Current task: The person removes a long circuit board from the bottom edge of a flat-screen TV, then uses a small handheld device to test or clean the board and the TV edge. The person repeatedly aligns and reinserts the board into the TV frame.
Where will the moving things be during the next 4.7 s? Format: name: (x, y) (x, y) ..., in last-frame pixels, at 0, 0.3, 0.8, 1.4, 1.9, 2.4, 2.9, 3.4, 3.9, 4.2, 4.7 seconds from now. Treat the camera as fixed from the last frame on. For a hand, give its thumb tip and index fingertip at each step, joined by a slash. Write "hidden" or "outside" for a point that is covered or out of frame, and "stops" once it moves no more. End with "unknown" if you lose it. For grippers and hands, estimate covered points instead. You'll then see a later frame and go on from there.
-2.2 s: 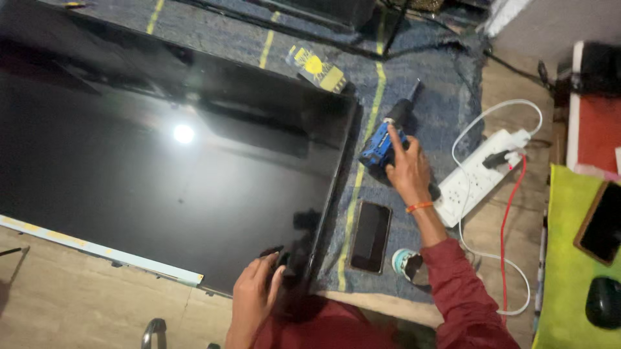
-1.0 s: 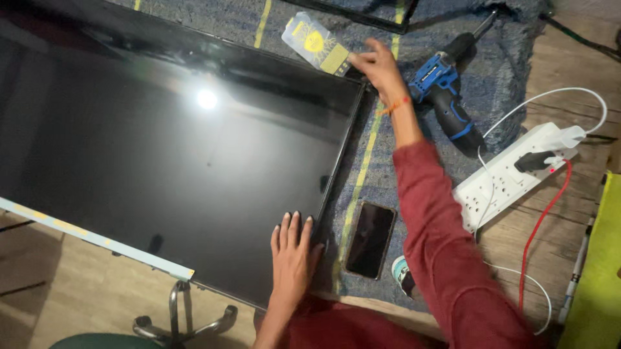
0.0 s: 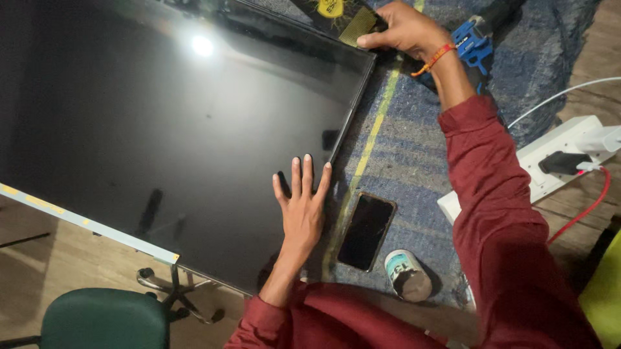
flat black packet with yellow shield logo: (340, 14) (355, 19) (381, 24) (386, 28) (392, 85) (385, 160) (363, 205) (344, 220) (325, 237) (317, 253) (270, 299)
black flat-screen TV panel: (163, 121) (163, 121) (163, 121) (163, 121) (123, 162) (131, 184) (130, 178) (121, 158) (98, 133) (97, 120) (87, 118)
left hand: (311, 197)/(325, 165) (311, 196)/(323, 166) (323, 193)/(321, 165) (252, 244)/(233, 229) (218, 286)/(204, 275) (214, 308)/(206, 296) (198, 317)/(203, 299) (186, 306)/(208, 292) (186, 288)/(206, 279) (185, 287)/(204, 273) (168, 279)/(189, 268)
right hand: (360, 46)/(356, 32) (369, 51)/(367, 39) (377, 51)/(378, 48) (377, 46)/(379, 50) (368, 94)/(369, 97) (358, 152)/(360, 154) (340, 187)/(342, 188) (324, 202)/(326, 201) (312, 214)/(316, 214) (304, 227)/(307, 228) (268, 266)/(272, 267)

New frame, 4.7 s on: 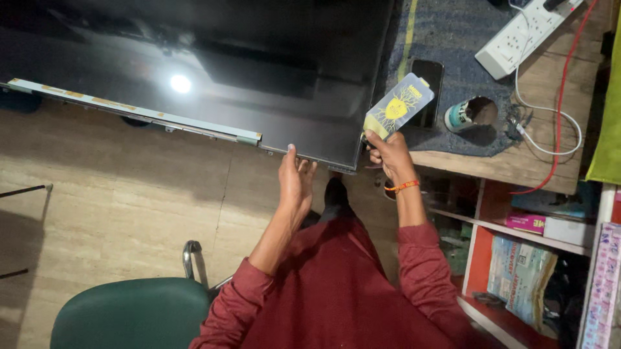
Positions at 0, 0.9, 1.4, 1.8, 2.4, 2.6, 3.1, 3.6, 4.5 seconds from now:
flat black packet with yellow shield logo: (398, 107) (408, 68) (360, 24) hidden hidden hidden hidden hidden hidden
long narrow green circuit board with white backing: (136, 111) (136, 111) (136, 111) (136, 111) (146, 120) (143, 117) (139, 116) (131, 134) (151, 134)
left hand: (289, 148)/(300, 146) (270, 176)/(282, 174) (188, 180)/(199, 176) (122, 158)/(133, 155) (23, 98)/(7, 94) (1, 99)/(21, 95) outside/(10, 89) outside/(14, 103) outside/(36, 102)
right hand: (367, 132)/(368, 136) (412, 87)/(424, 99) (283, 187)/(282, 176) (241, 190)/(241, 179) (270, 141)/(282, 138) (271, 142)/(282, 140) (261, 136)/(268, 137) (269, 144)/(269, 146) (291, 156)/(290, 154)

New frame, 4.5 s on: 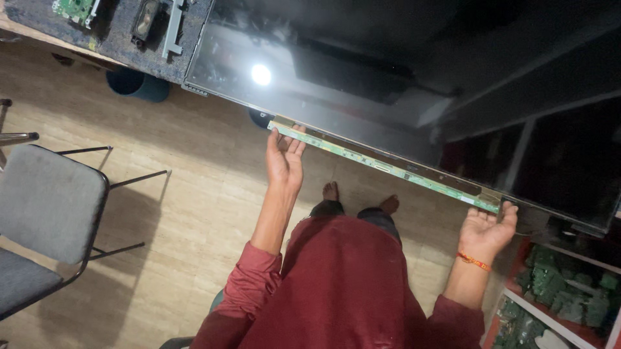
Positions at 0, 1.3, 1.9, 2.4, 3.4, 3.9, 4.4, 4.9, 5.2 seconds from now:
left hand: (272, 130)/(286, 122) (277, 130)/(288, 126) (277, 132)/(288, 127) (277, 131)/(289, 126) (279, 131)/(290, 126) (274, 133)/(285, 128) (280, 137)/(290, 133) (289, 130)/(296, 129) (291, 129)/(296, 128)
right hand: (516, 208)/(507, 203) (503, 205)/(492, 198) (495, 204)/(483, 193) (505, 204)/(487, 189) (508, 209)/(485, 190) (516, 208)/(488, 185) (511, 213)/(492, 201) (515, 217)/(489, 194) (522, 222)/(485, 192)

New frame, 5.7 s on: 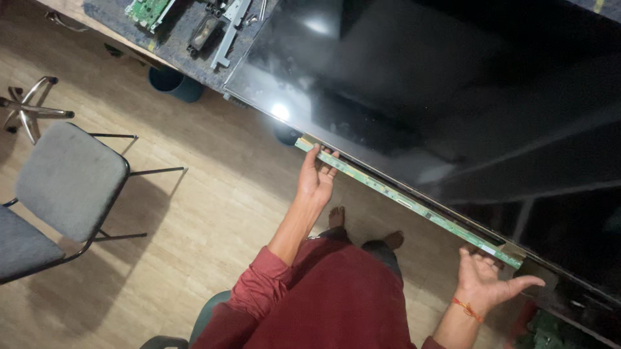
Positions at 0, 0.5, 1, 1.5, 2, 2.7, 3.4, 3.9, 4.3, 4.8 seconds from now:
black flat-screen TV panel: (446, 114) (453, 108) (437, 102) (443, 108) (457, 118) (451, 112) (460, 96) (465, 93) (445, 87) (458, 90)
long narrow green circuit board with white backing: (407, 202) (392, 195) (388, 195) (394, 196) (405, 196) (399, 195) (404, 191) (387, 186) (399, 191) (396, 192)
left hand: (316, 147)/(320, 147) (332, 158)/(325, 144) (323, 143)/(318, 143) (321, 146)/(318, 142) (324, 145)/(327, 137) (322, 142)/(327, 136) (326, 138)/(332, 129) (321, 141)/(323, 133) (329, 143)/(333, 136) (323, 139)/(327, 132)
right hand: (543, 281)/(506, 242) (519, 259)/(509, 251) (493, 240)/(488, 233) (497, 239)/(495, 235) (507, 243)/(507, 234) (499, 239)/(501, 226) (516, 258)/(501, 233) (601, 286)/(595, 271) (579, 286)/(582, 285) (494, 244)/(482, 237)

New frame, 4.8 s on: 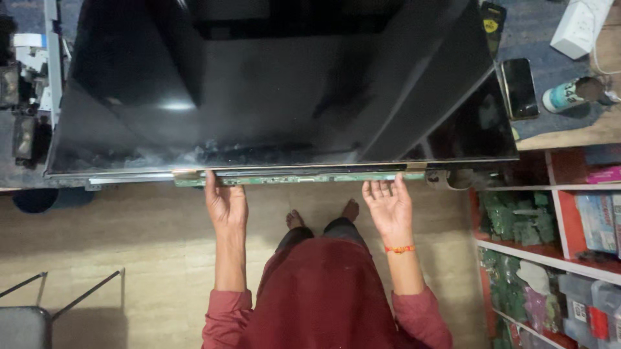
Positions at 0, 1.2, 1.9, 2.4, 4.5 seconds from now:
black flat-screen TV panel: (281, 70) (292, 86) (287, 84) (290, 78) hidden
long narrow green circuit board with white backing: (301, 179) (318, 175) (316, 168) (315, 169) hidden
left hand: (208, 172)/(210, 162) (166, 195)/(191, 161) (42, 167)/(61, 157) (68, 171)/(93, 165) outside
right hand: (401, 175)/(392, 174) (380, 155)/(375, 154) (382, 152)/(378, 155) (390, 152)/(377, 145) unknown

